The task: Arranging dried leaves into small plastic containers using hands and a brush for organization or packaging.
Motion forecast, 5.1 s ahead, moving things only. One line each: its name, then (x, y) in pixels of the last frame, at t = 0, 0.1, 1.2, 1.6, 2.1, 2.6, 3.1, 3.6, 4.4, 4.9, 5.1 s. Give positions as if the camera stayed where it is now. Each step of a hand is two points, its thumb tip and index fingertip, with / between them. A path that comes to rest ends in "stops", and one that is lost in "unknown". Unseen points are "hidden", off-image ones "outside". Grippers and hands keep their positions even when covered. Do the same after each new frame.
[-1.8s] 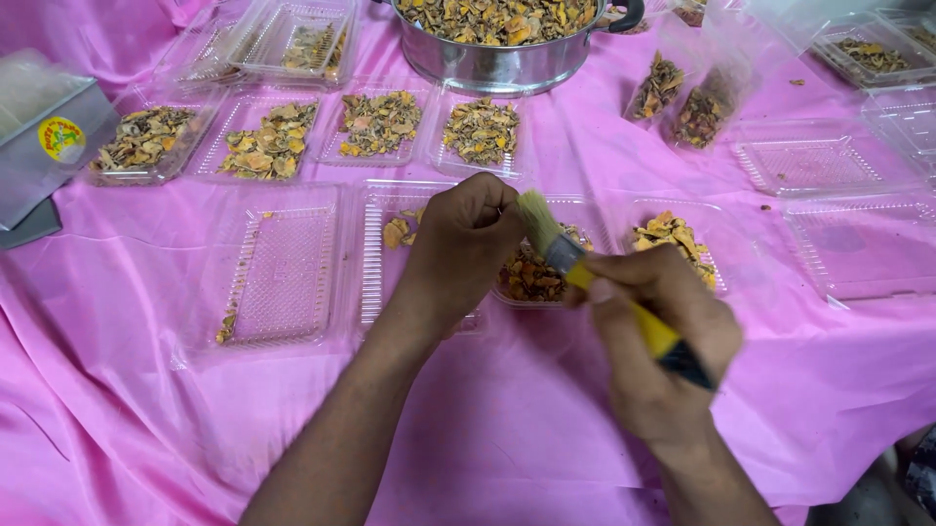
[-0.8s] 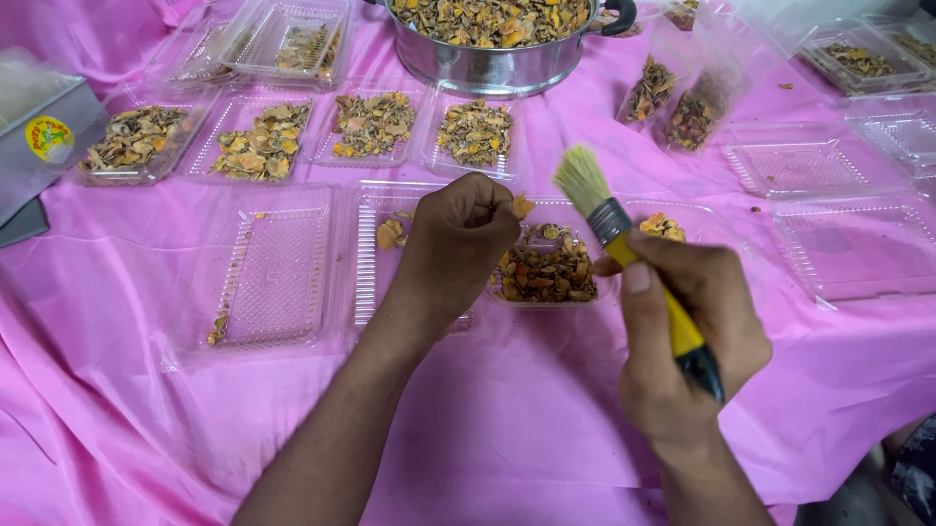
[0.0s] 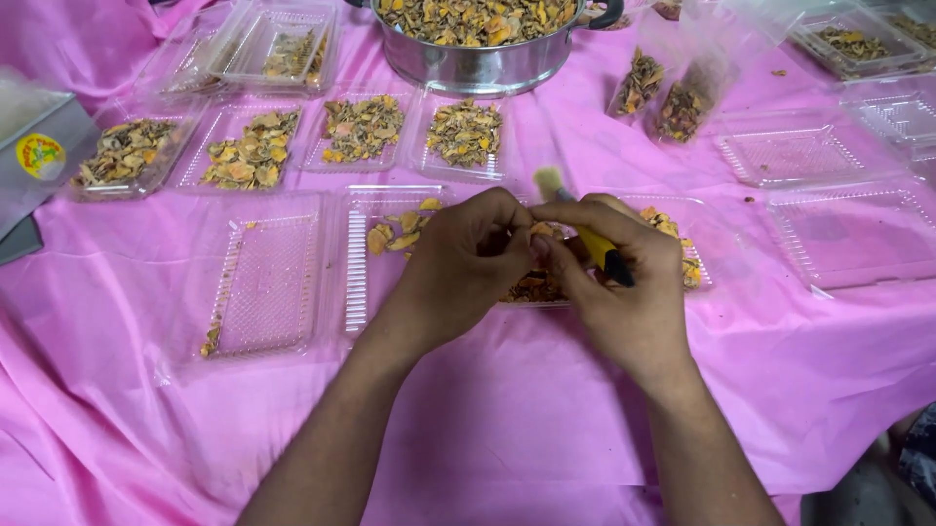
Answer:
yellow-handled paintbrush: (588, 234) (598, 230) (607, 309) (636, 282) (615, 265) (551, 218) (575, 204) (553, 214) (591, 224) (665, 233) (596, 296)
dried orange slice: (540, 231) (548, 229) (526, 213) (522, 208) (491, 202) hidden hidden hidden hidden hidden hidden
left hand: (532, 240)/(519, 258) (527, 241)/(530, 253) (506, 224)/(506, 237) (505, 221)/(512, 234) (478, 225)/(476, 231) (440, 234)/(449, 233) (468, 241)/(469, 253) (477, 264)/(489, 264) (524, 237)/(523, 256) (512, 237)/(509, 249) (508, 228)/(503, 244)
right hand: (539, 238)/(532, 212) (544, 235)/(542, 215) (640, 309)/(600, 295) (687, 308)/(653, 269) (629, 256)/(596, 253) (539, 268)/(524, 264) (548, 248)/(529, 234) (540, 272)/(519, 265) (537, 233)/(547, 237) (709, 246)/(654, 213) (630, 315)/(581, 299)

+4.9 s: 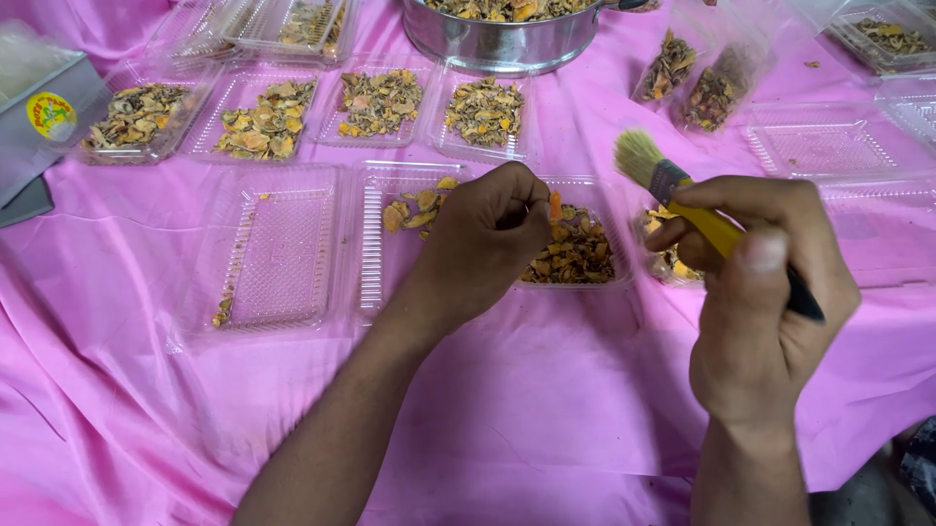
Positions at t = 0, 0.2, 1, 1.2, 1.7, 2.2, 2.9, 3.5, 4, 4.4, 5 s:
yellow-handled paintbrush: (708, 221) (629, 284) (637, 284) (657, 221) (634, 200) (623, 213) (681, 255) (622, 182) (600, 189) (600, 180) (628, 183)
dried orange slice: (554, 205) (553, 205) (549, 207) (548, 207) (582, 223) (566, 230) (498, 179) hidden hidden hidden hidden
left hand: (535, 221)/(533, 233) (531, 212)/(526, 228) (538, 215)/(539, 231) (534, 216)/(523, 233) (565, 233)/(567, 246) (549, 249)/(550, 253) (493, 204)/(483, 209) (479, 229)/(477, 235) (478, 255)/(491, 245) (513, 230)/(508, 245) (542, 225)/(540, 240)
right hand: (763, 235)/(694, 200) (668, 304)/(610, 287) (690, 287)/(624, 281) (680, 240)/(631, 233) (603, 226)/(600, 219) (619, 221)/(583, 211) (718, 238)/(684, 228) (564, 233)/(557, 219) (569, 255)/(543, 245) (561, 235)/(537, 229) (580, 208)/(578, 216)

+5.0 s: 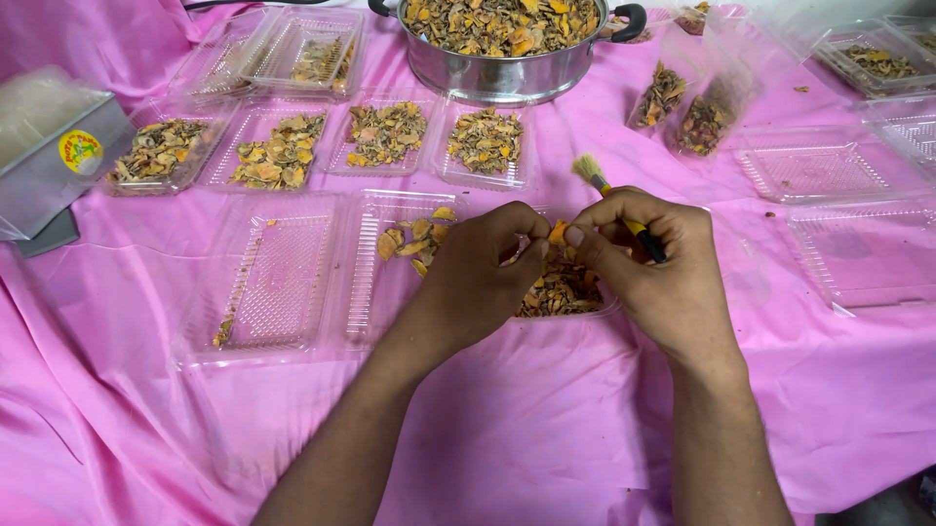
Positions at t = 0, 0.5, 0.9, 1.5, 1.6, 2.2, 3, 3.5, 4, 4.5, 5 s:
yellow-handled paintbrush: (620, 207) (667, 226) (631, 251) (595, 284) (605, 292) (638, 287) (592, 217) (631, 234) (640, 285) (662, 278) (646, 220)
dried orange slice: (557, 234) (534, 214) (521, 200) (524, 198) (524, 197) (522, 202) (555, 238) (560, 235) (531, 216) (532, 206) hidden
left hand: (539, 248)/(538, 261) (515, 238)/(510, 247) (503, 224)/(490, 236) (507, 221)/(480, 240) (511, 221)/(503, 235) (503, 216)/(497, 238) (537, 243)/(533, 258) (542, 249)/(534, 261) (523, 218)/(518, 243) (514, 211)/(511, 242) (433, 242)/(430, 226)
right hand: (575, 231)/(574, 239) (740, 224)/(662, 197) (685, 272)/(639, 230) (648, 280)/(587, 264) (670, 279)/(605, 265) (719, 291)/(647, 281) (574, 245)/(565, 232) (621, 226)/(623, 202) (658, 284)/(635, 262) (691, 284)/(683, 254) (622, 239)/(580, 218)

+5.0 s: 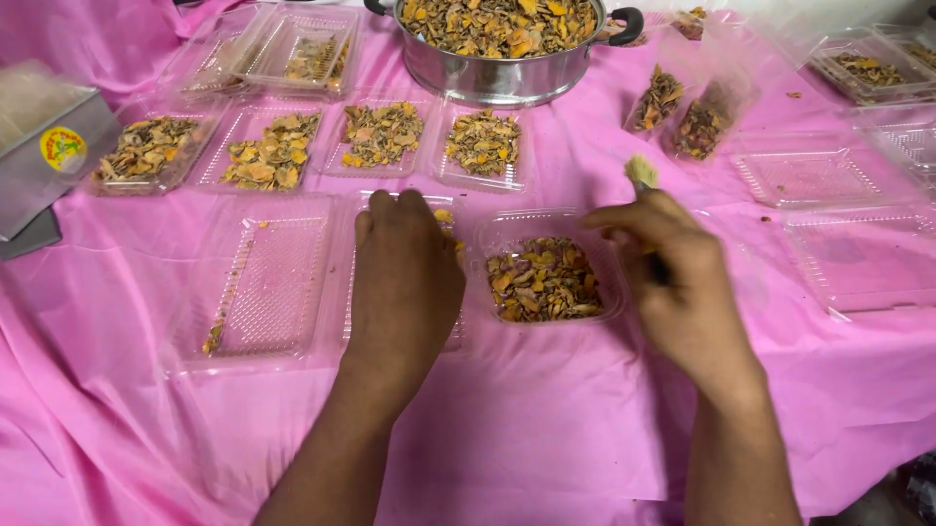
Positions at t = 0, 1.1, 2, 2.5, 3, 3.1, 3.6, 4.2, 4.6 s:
yellow-handled paintbrush: (651, 226) (578, 219) (612, 218) (595, 290) (617, 292) (589, 303) (613, 240) (607, 200) (575, 212)
dried orange-brown slice: hidden hidden (534, 229) (501, 210) (514, 211) hidden hidden hidden hidden
left hand: (432, 247)/(429, 230) (507, 231)/(510, 243) (525, 243)/(531, 252) (506, 234)/(486, 251) (505, 231)/(504, 244) (497, 229)/(494, 245) (481, 237)/(487, 247) (482, 293)/(496, 285) (496, 304)/(501, 269)
right hand: (626, 246)/(584, 224) (542, 265)/(526, 249) (571, 239)/(556, 238) (614, 312)/(587, 277) (629, 319)/(598, 285) (591, 299)/(572, 311) (603, 256)/(580, 251) (582, 278)/(560, 277) (548, 289)/(540, 278)

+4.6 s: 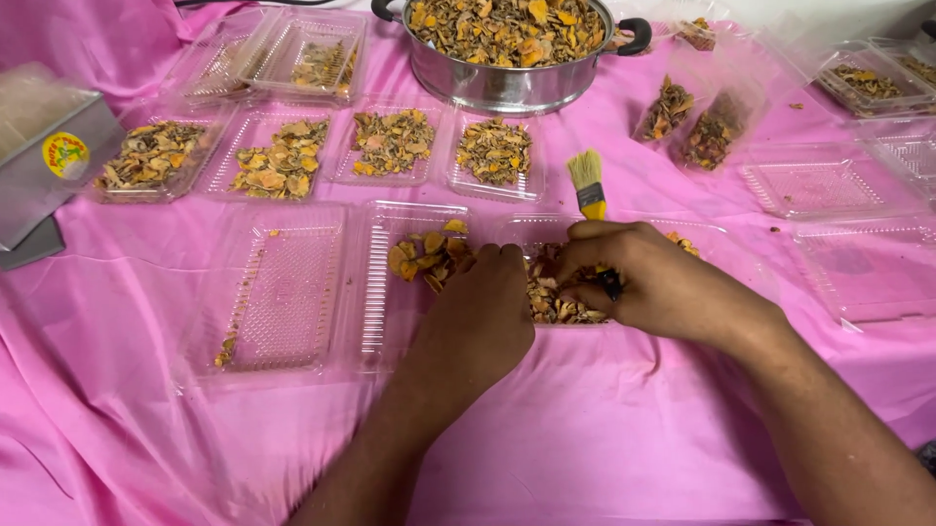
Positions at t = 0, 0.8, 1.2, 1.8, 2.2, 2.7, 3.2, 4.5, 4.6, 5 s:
yellow-handled paintbrush: (597, 222) (650, 236) (638, 268) (653, 255) (681, 264) (708, 330) (678, 333) (693, 288) (643, 251) (654, 255)
dried pale brown slice: hidden (574, 251) (564, 250) (574, 246) (570, 245) (564, 243) hidden (570, 246) (578, 253) (602, 261)
left hand: (513, 314)/(518, 278) (556, 263)/(547, 284) (549, 270)/(544, 282) (562, 262)/(562, 286) (555, 268)/(538, 284) (549, 267)/(535, 282) (558, 259)/(566, 278) (553, 268)/(544, 285) (561, 266)/(551, 287) (587, 265)/(599, 276)
right hand: (569, 300)/(561, 289) (583, 271)/(588, 254) (608, 291)/(576, 251) (600, 277)/(592, 265) (669, 285)/(628, 238) (783, 336)/(699, 306) (730, 335)/(665, 312) (700, 302)/(664, 279) (615, 286)/(595, 260) (628, 269)/(628, 259)

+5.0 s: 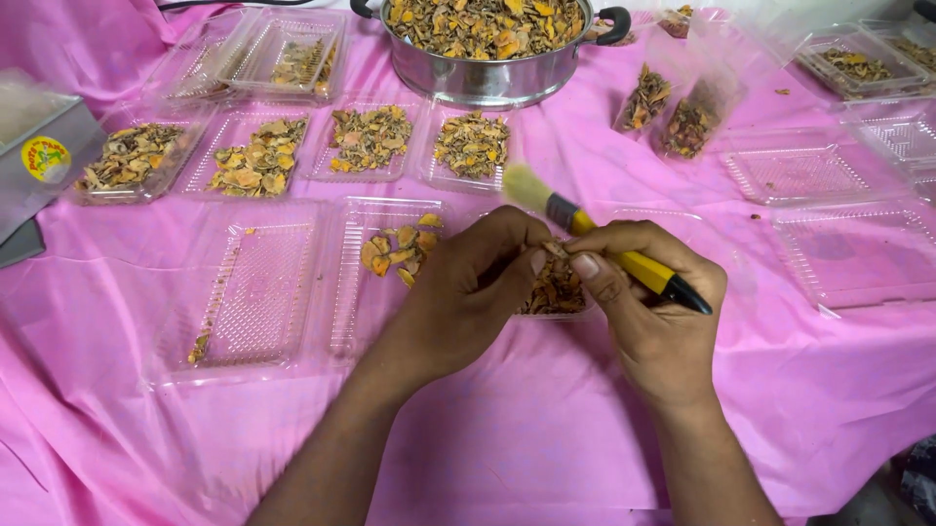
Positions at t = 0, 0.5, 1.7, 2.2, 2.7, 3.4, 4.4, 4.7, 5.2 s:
yellow-handled paintbrush: (605, 243) (692, 270) (615, 195) (588, 189) (577, 200) (590, 229) (624, 230) (608, 241) (611, 244)
dried pale brown slice: (554, 250) (524, 239) hidden hidden hidden hidden hidden hidden hidden
dried yellow slice: hidden hidden hidden hidden hidden (532, 246) (558, 235) (538, 252) (541, 255)
left hand: (540, 254)/(552, 265) (515, 249)/(509, 265) (480, 254)/(471, 265) (466, 289)/(479, 270) (475, 291)/(485, 274) (521, 259)/(534, 264) (530, 278)/(521, 297) (531, 279)/(519, 303) (530, 280)/(533, 303)
right hand: (579, 256)/(581, 247) (720, 299)/(699, 240) (594, 268)/(542, 237) (581, 255)/(549, 261) (585, 268)/(545, 274) (544, 253)/(542, 234) (558, 240)/(566, 228) (548, 256)/(547, 245) (550, 261)/(548, 245)

